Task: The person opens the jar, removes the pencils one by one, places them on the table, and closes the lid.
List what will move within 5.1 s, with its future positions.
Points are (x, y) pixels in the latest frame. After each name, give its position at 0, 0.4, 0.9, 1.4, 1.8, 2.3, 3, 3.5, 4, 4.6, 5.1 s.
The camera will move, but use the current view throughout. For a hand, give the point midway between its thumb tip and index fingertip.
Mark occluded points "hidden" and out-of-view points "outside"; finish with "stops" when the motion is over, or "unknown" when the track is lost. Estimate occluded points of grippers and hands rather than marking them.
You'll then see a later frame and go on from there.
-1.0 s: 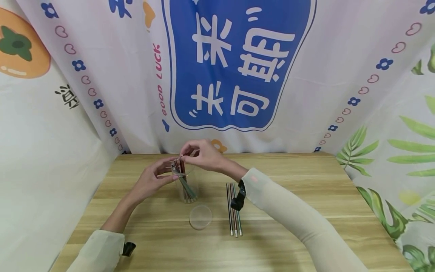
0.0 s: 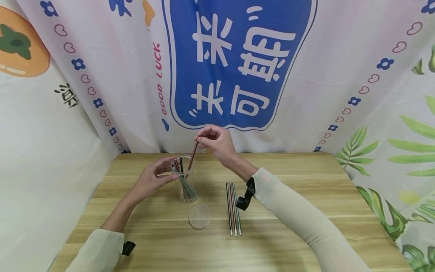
red striped pencil: (191, 161) (195, 152) (207, 140) (218, 149) (230, 159) (239, 174) (244, 193) (244, 204) stops
right hand: (192, 137) (201, 128) (214, 116) (222, 119) (230, 130) (235, 145) (237, 164) (237, 176) stops

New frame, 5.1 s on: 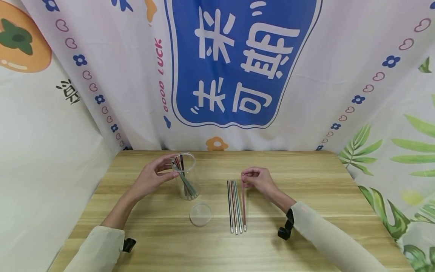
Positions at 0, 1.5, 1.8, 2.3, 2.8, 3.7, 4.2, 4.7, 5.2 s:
right hand: (236, 177) (231, 183) (231, 183) (231, 183) (233, 181) (217, 172) (206, 165) (191, 162) (180, 162)

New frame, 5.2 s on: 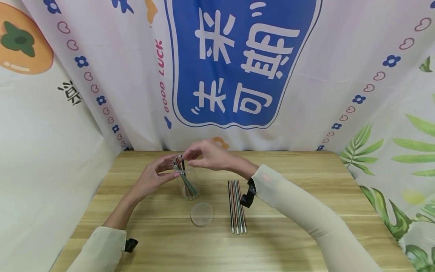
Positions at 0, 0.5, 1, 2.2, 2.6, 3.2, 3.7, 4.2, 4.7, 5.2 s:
teal striped pencil: hidden hidden hidden (186, 182) (185, 180) (187, 173) (190, 164) (194, 155) (199, 145) (207, 138)
right hand: (181, 162) (176, 164) (173, 168) (174, 170) (174, 166) (178, 152) (184, 141) (194, 131) (205, 120) (218, 114)

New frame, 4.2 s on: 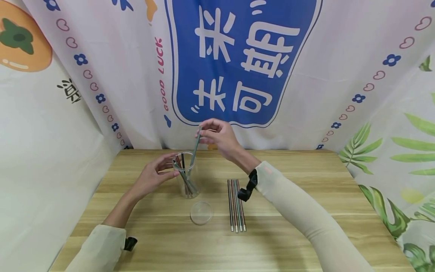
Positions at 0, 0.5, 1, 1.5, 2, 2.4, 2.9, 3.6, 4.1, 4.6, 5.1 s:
teal striped pencil: (194, 153) (198, 144) (207, 137) (221, 143) (232, 157) (239, 170) (246, 182) (248, 195) (248, 201) stops
right hand: (194, 130) (205, 119) (218, 113) (227, 116) (232, 130) (236, 141) (240, 155) (242, 169) (242, 174) (241, 174) (238, 176)

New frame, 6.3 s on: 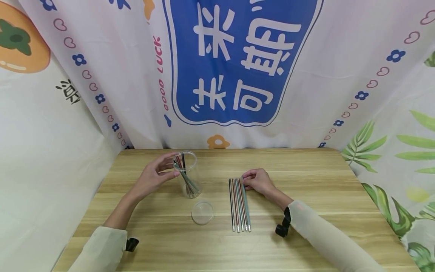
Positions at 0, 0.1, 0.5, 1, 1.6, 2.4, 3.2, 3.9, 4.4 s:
right hand: (236, 180) (236, 180) (236, 181) (235, 181) (236, 181) (232, 173) (210, 169) (188, 160) (177, 160)

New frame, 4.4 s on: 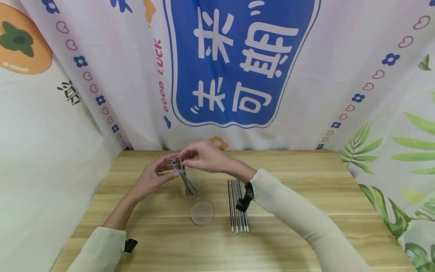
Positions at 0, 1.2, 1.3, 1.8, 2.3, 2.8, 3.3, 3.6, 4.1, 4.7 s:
teal striped pencil: (186, 180) (186, 180) (186, 180) (186, 180) (185, 180) (186, 178) (186, 172) (186, 168) (192, 158) (199, 145)
right hand: (177, 161) (172, 167) (172, 167) (171, 168) (171, 167) (172, 162) (174, 152) (178, 147) (188, 136) (206, 122)

